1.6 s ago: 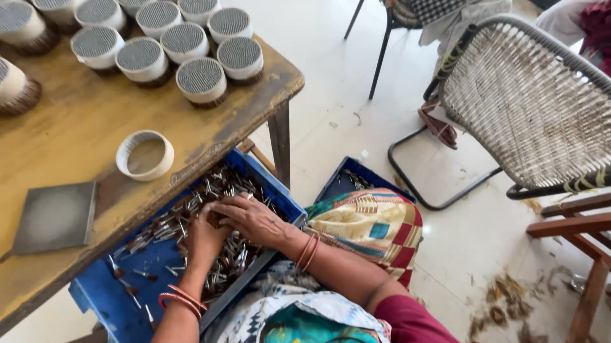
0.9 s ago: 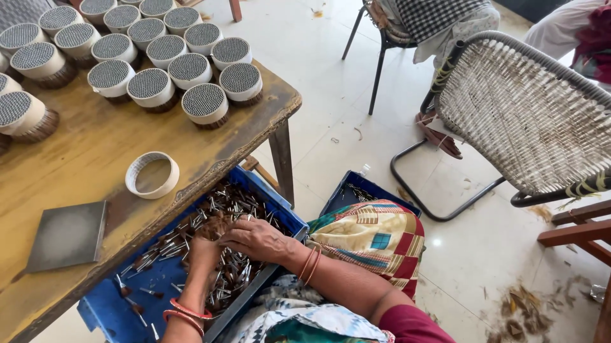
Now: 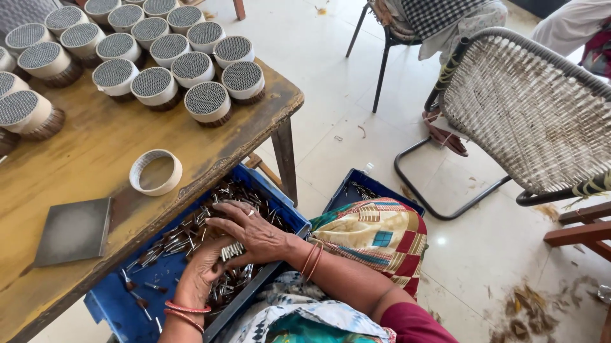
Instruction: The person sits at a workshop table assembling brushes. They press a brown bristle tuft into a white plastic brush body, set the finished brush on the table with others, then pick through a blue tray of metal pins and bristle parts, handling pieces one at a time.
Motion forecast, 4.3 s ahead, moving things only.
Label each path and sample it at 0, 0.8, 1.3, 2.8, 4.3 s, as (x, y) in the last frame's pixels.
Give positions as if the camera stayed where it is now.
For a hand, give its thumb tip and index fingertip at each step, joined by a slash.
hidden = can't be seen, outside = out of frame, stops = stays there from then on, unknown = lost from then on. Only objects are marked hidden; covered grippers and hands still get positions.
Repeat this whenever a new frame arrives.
bunch of brown brush tips with metal ferrules: (229, 248) (230, 231) (237, 232) (224, 230) (222, 228)
left hand: (235, 232)/(233, 219) (244, 241)/(219, 201) (251, 240)/(219, 193) (218, 215)/(222, 213) (234, 217)/(232, 206)
right hand: (226, 264)/(208, 219) (229, 221)/(229, 219) (233, 220)/(231, 216) (238, 222)/(232, 213) (239, 203)/(239, 198)

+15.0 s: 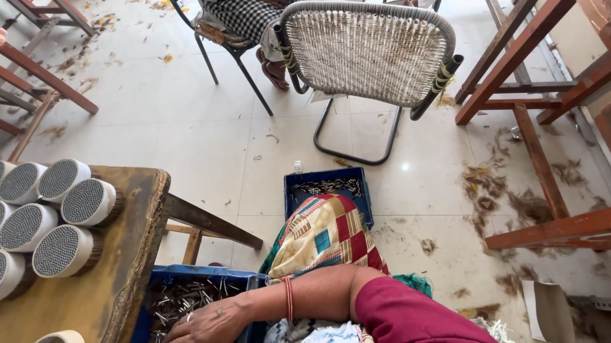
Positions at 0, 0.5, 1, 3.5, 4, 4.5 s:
bunch of brown brush tips with metal ferrules: hidden (194, 340) (192, 335) hidden hidden outside
right hand: outside (183, 342)/(173, 338) (186, 329)/(181, 328) outside/(166, 342) outside outside/(164, 334)

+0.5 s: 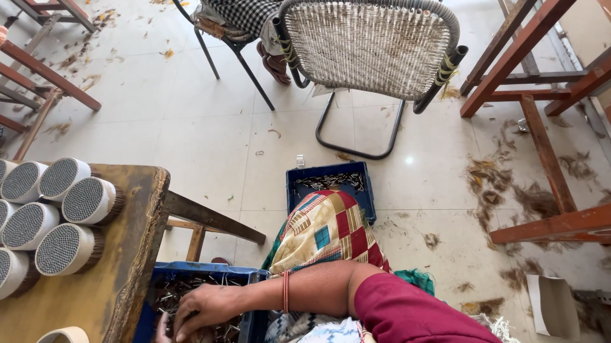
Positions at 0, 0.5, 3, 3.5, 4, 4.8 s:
bunch of brown brush tips with metal ferrules: (196, 335) (195, 329) hidden hidden (179, 341) (207, 313)
white plastic ring holder: (63, 336) (63, 336) (63, 336) (63, 336) (63, 336) outside
right hand: (185, 337)/(175, 333) (189, 324)/(183, 323) (198, 342)/(168, 338) outside/(166, 341) outside/(166, 329) (178, 315)/(197, 305)

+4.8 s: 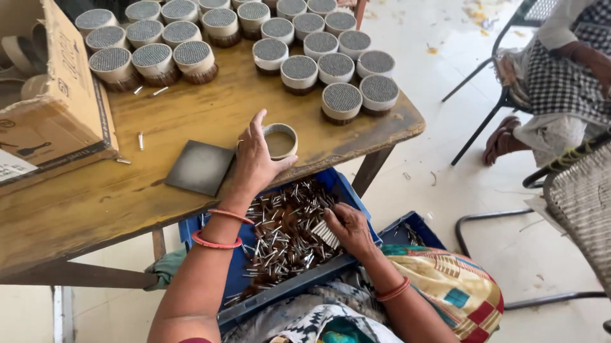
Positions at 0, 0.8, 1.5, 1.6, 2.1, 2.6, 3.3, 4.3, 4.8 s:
bunch of brown brush tips with metal ferrules: (327, 230) (270, 141) (278, 140) stops
white plastic ring holder: (279, 143) (264, 143) (281, 153) stops
bunch of brown brush tips with metal ferrules: hidden hidden hidden hidden hidden hidden hidden (301, 213) (313, 221)
left hand: (295, 159)/(259, 109) (281, 160)/(232, 100) (281, 234)/(282, 233) (271, 221)/(271, 219) (296, 230)/(273, 193) (291, 233)/(291, 211) (307, 209)/(309, 210) (313, 219)/(302, 201) (310, 210)/(317, 210)
right hand: (326, 212)/(338, 221) (248, 144)/(242, 102) (321, 237)/(307, 233) (323, 219)/(314, 208) (298, 220)/(294, 205) (306, 249)/(306, 222) (304, 236)/(308, 212) (313, 221)/(314, 197) (322, 211)/(319, 202)

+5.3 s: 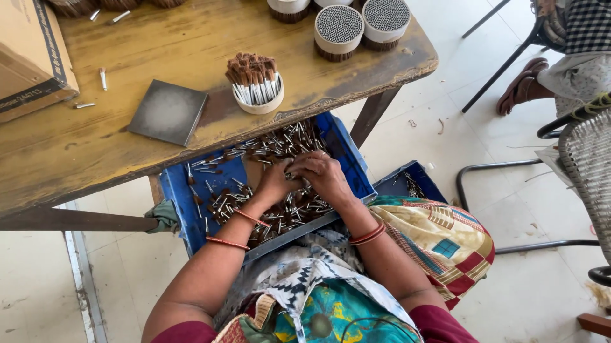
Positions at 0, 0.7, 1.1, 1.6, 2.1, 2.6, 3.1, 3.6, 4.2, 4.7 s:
bunch of brown brush tips with metal ferrules: (295, 174) (294, 171) (286, 181) (280, 177) (287, 176) (291, 171) (283, 177) (280, 166) (283, 176) (284, 172)
left hand: (303, 185)/(298, 166) (300, 180)/(294, 157) (287, 156)/(293, 157) (285, 165)/(287, 160) (279, 153)/(292, 158) (300, 180)/(298, 165) (291, 160)/(288, 158) (292, 176)/(290, 165) (288, 164)/(284, 155) (298, 180)/(296, 168)
right hand: (297, 173)/(293, 163) (294, 175)/(291, 159) (294, 174)/(290, 162) (284, 202)/(278, 161) (293, 181)/(291, 165) (295, 173)/(294, 153) (292, 184)/(290, 164) (293, 179)/(286, 168) (292, 179)/(296, 151) (295, 180)/(291, 163)

